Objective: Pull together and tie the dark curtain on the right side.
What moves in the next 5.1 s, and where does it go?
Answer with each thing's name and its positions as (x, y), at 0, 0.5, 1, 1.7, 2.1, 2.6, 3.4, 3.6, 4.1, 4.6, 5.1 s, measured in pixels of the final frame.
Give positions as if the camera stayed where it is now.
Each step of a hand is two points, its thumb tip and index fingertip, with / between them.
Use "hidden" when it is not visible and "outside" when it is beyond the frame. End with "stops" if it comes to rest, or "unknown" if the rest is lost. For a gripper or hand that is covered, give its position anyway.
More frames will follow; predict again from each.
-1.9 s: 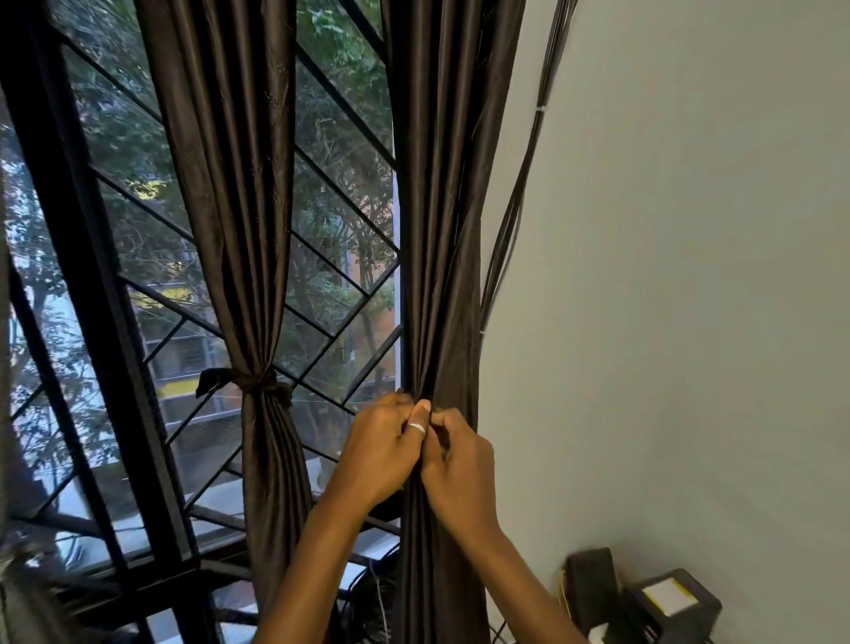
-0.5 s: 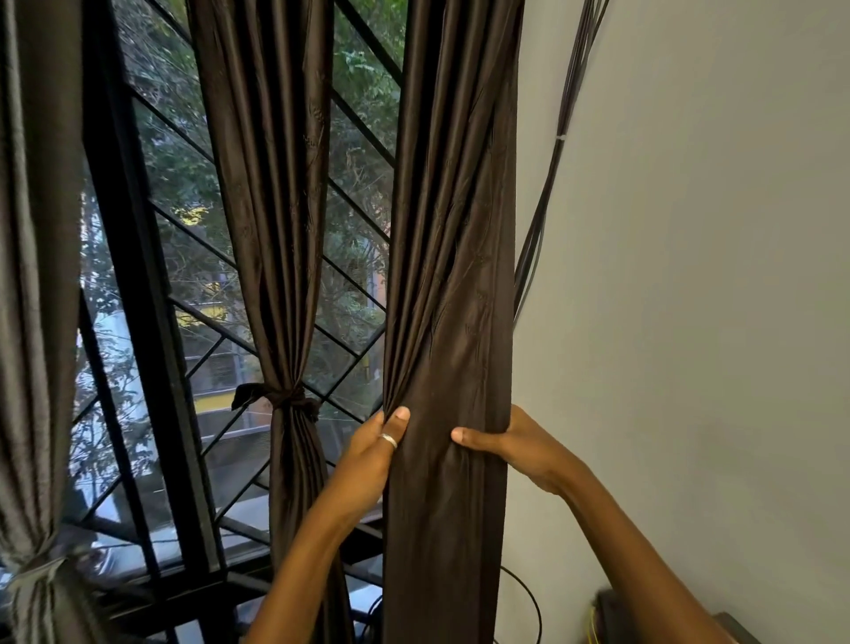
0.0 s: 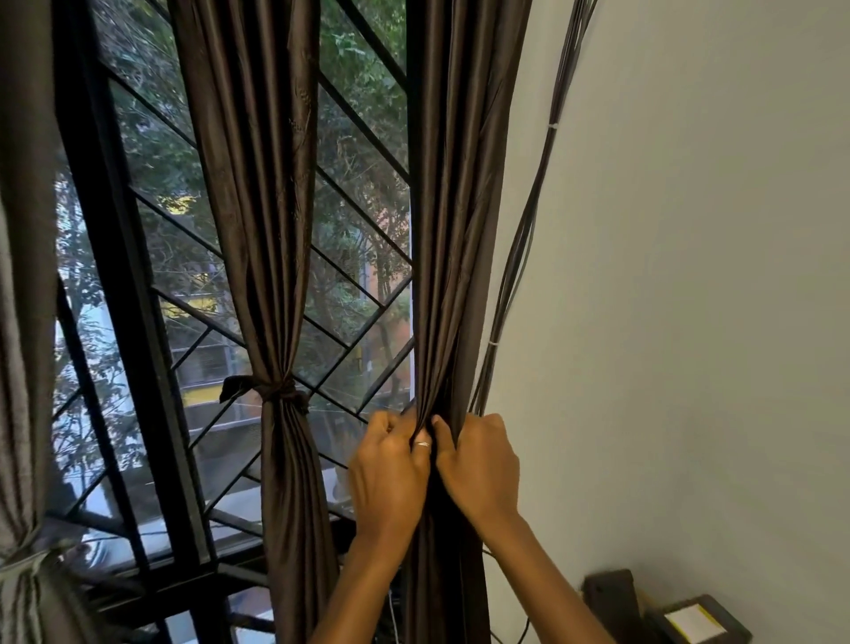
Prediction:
dark brown curtain: (449, 332) (456, 339) (449, 337) (467, 336) (460, 332) (450, 330) (441, 377) (440, 414) (442, 440) (451, 441) (450, 440)
dark brown curtain tie: hidden hidden hidden (510, 557) (511, 545) (460, 458) (445, 471) (450, 478) (454, 468) (447, 475) (450, 483)
left hand: (421, 430)/(419, 422) (430, 443)/(440, 410) (410, 434)/(416, 422) (452, 478)/(448, 434) (452, 460)/(437, 449) (440, 453)/(417, 438) (438, 481)/(444, 452) (436, 474)/(447, 467) (443, 456)/(438, 500) (436, 474)/(455, 468) (425, 518)/(445, 491)
right hand: (439, 411)/(444, 431) (450, 419)/(425, 451) (437, 436)/(425, 433) (461, 437)/(450, 431) (453, 437)/(448, 434) (474, 449)/(485, 480) (466, 498)/(448, 464) (444, 519)/(451, 480) (428, 530)/(426, 495) (463, 496)/(447, 479) (460, 482)/(452, 479)

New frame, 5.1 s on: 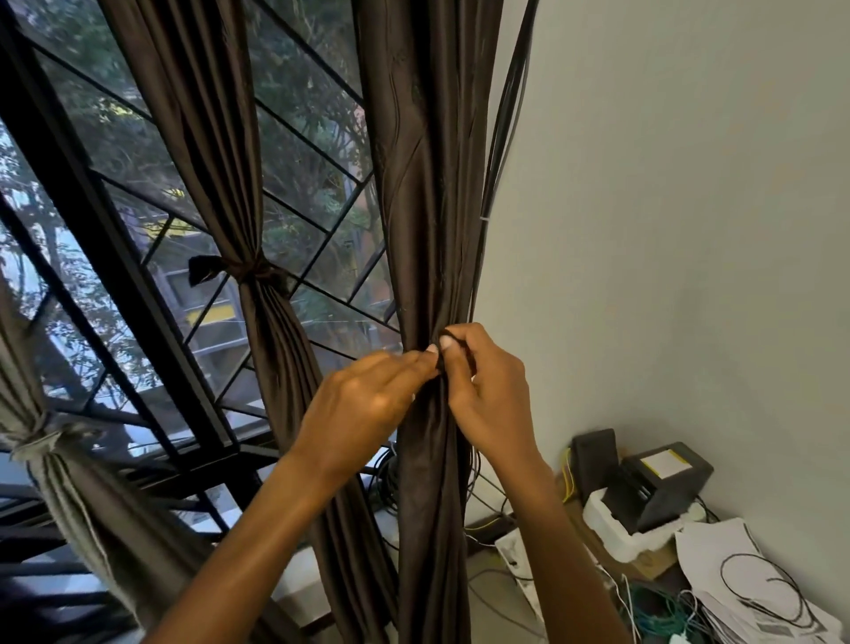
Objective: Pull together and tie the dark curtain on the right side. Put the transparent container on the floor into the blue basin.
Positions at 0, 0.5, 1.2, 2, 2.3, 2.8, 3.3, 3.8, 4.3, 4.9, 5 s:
dark brown curtain: (433, 292) (426, 293) (420, 278) (428, 304) (435, 303) (438, 304) (427, 547) stops
dark brown curtain tie: (440, 345) (449, 354) (429, 357) (435, 353) (437, 347) (435, 336) (403, 299) (403, 299) hidden hidden hidden
left hand: (415, 375)/(433, 349) (417, 362)/(419, 363) (430, 339)/(393, 355) (419, 354)/(418, 338) (397, 350)/(398, 338) (391, 358)/(385, 351) (374, 447)/(366, 434) (320, 598)/(334, 587) outside outside outside
right hand: (448, 340)/(440, 338) (463, 335)/(457, 330) (411, 379)/(433, 354) (462, 357)/(453, 351) (480, 355)/(471, 350) (476, 352)/(472, 345) (429, 412)/(428, 408) (350, 568)/(345, 572) outside outside outside

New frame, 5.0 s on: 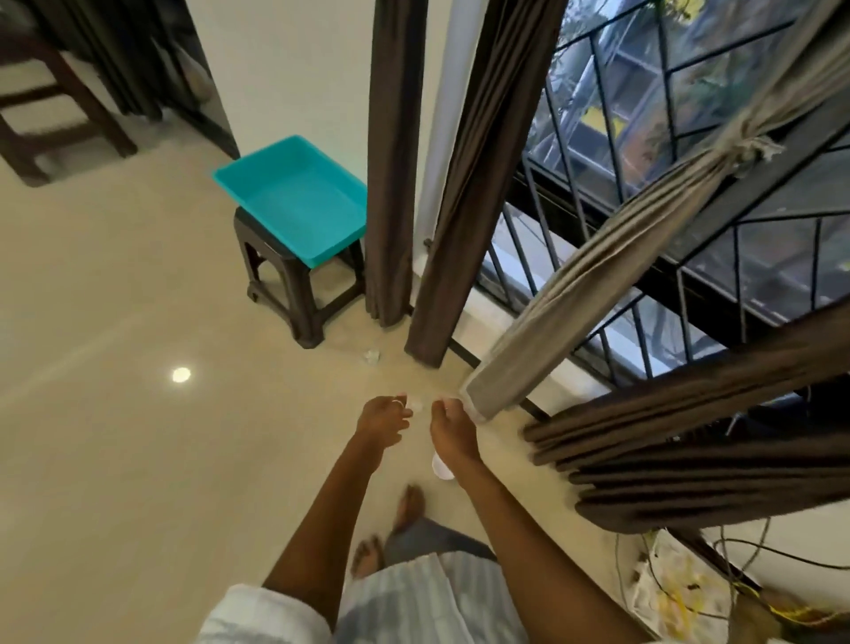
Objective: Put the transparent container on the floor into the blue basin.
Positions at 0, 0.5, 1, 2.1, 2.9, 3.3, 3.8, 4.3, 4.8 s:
clear fluted glass bowl: (372, 356) (372, 356) (372, 356) (372, 356) (372, 356) (372, 357) (370, 348) (354, 303) (333, 278)
left hand: (403, 404)/(410, 405) (381, 313)/(385, 321) (362, 292)/(365, 297) (321, 294)/(321, 300) (352, 342)/(358, 342) (366, 346)/(366, 339) (359, 340)/(366, 336) (342, 283)/(343, 285) (317, 252)/(318, 252)
right hand: (436, 401)/(437, 406) (411, 307)/(407, 322) (402, 286)/(393, 302) (339, 305)/(343, 314) (370, 353)/(371, 353) (368, 354)/(374, 356) (361, 346)/(367, 341) (343, 294)/(357, 295) (325, 269)/(343, 268)

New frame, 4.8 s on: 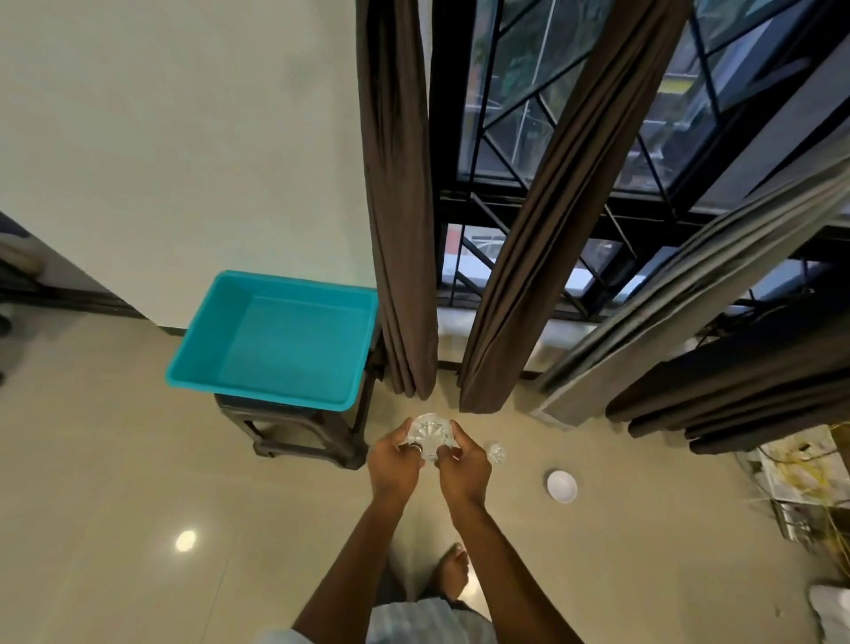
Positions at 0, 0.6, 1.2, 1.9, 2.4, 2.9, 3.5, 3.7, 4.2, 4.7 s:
clear fluted glass bowl: (429, 434) (319, 411) (269, 383) (248, 333) (228, 298) (245, 301) (257, 309) stops
left hand: (419, 433)/(419, 430) (296, 416)/(302, 408) (235, 378)/(249, 372) (222, 329)/(232, 322) (205, 289)/(213, 284) (225, 298)/(235, 291) (240, 301)/(249, 298) (239, 301)/(242, 298) (228, 308)/(233, 308) (255, 344)/(264, 343)
right hand: (436, 442)/(446, 423) (326, 428)/(335, 403) (271, 387)/(272, 376) (253, 336)/(251, 323) (229, 299)/(220, 288) (237, 299)/(236, 293) (245, 305)/(250, 298) (246, 302)/(251, 296) (248, 301)/(266, 304) (283, 338)/(292, 342)

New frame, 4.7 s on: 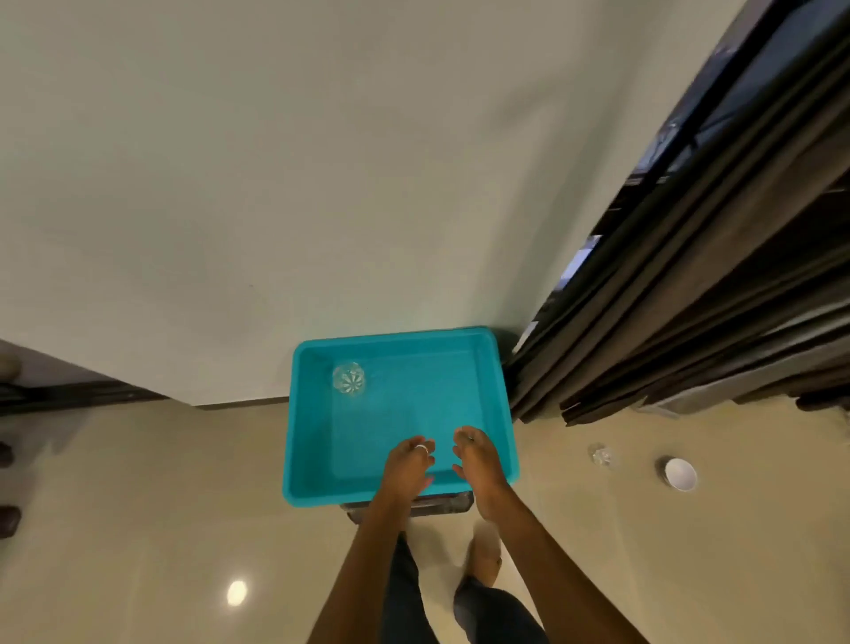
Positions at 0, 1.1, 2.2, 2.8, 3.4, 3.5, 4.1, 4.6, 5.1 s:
clear fluted glass bowl: (602, 455) (602, 455) (602, 455) (602, 455) (602, 455) (602, 455) (608, 454) (675, 450) (782, 453)
left hand: (426, 450)/(429, 442) (627, 538)/(624, 524) (802, 511)/(794, 510) (736, 469)/(724, 479) (641, 459)/(636, 458) (628, 456)/(625, 455) (618, 458)/(620, 458) (688, 458)/(671, 442) (830, 455)/(799, 442)
right hand: (456, 433)/(456, 430) (660, 559)/(648, 547) (846, 534)/(827, 527) (779, 475)/(762, 474) (666, 465)/(660, 463) (654, 460)/(648, 458) (625, 459)/(615, 451) (704, 454)/(692, 447) (827, 467)/(813, 459)

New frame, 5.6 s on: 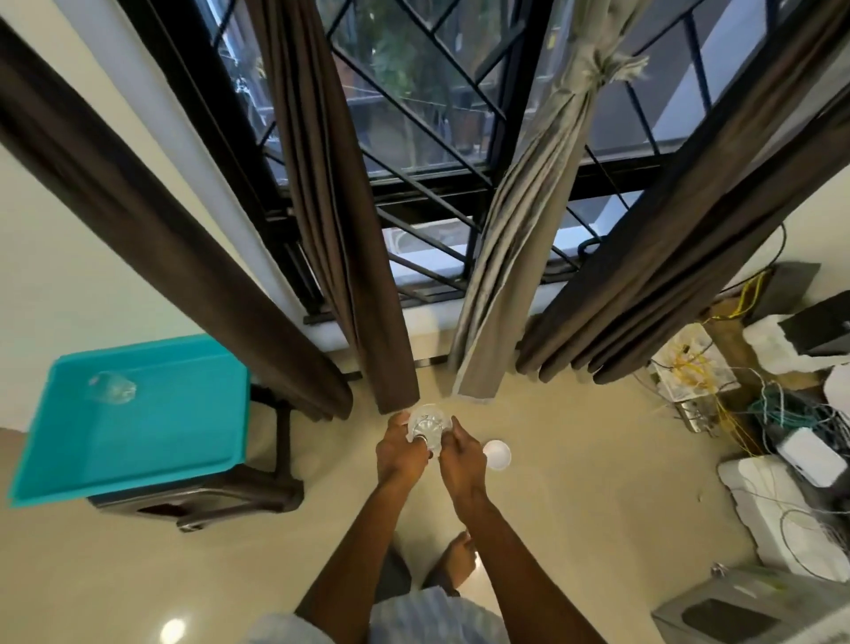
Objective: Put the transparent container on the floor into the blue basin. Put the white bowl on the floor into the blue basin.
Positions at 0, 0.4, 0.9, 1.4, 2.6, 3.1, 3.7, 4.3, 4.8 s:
clear fluted glass bowl: (429, 426) (386, 441) (248, 472) (176, 449) (113, 392) (148, 378) (157, 381) stops
left hand: (427, 439)/(412, 417) (379, 461)/(375, 434) (236, 481)/(238, 466) (153, 461)/(156, 449) (81, 392)/(89, 385) (128, 382)/(135, 374) (139, 385)/(136, 381) (128, 412)/(137, 411) (163, 462)/(169, 454)
right hand: (446, 433)/(444, 422) (404, 447)/(396, 439) (256, 483)/(257, 468) (185, 454)/(182, 449) (110, 394)/(120, 387) (144, 377)/(145, 371) (150, 384)/(154, 376) (144, 402)/(168, 389) (196, 443)/(219, 428)

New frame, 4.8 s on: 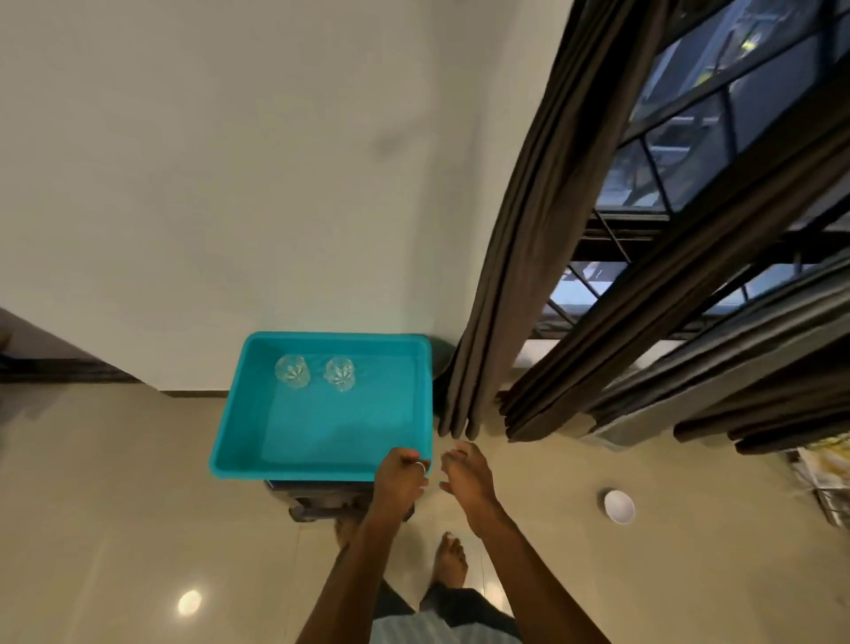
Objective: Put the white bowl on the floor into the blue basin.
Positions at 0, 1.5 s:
left hand: (417, 470)/(419, 463) (665, 634)/(657, 628)
right hand: (444, 456)/(454, 443) outside

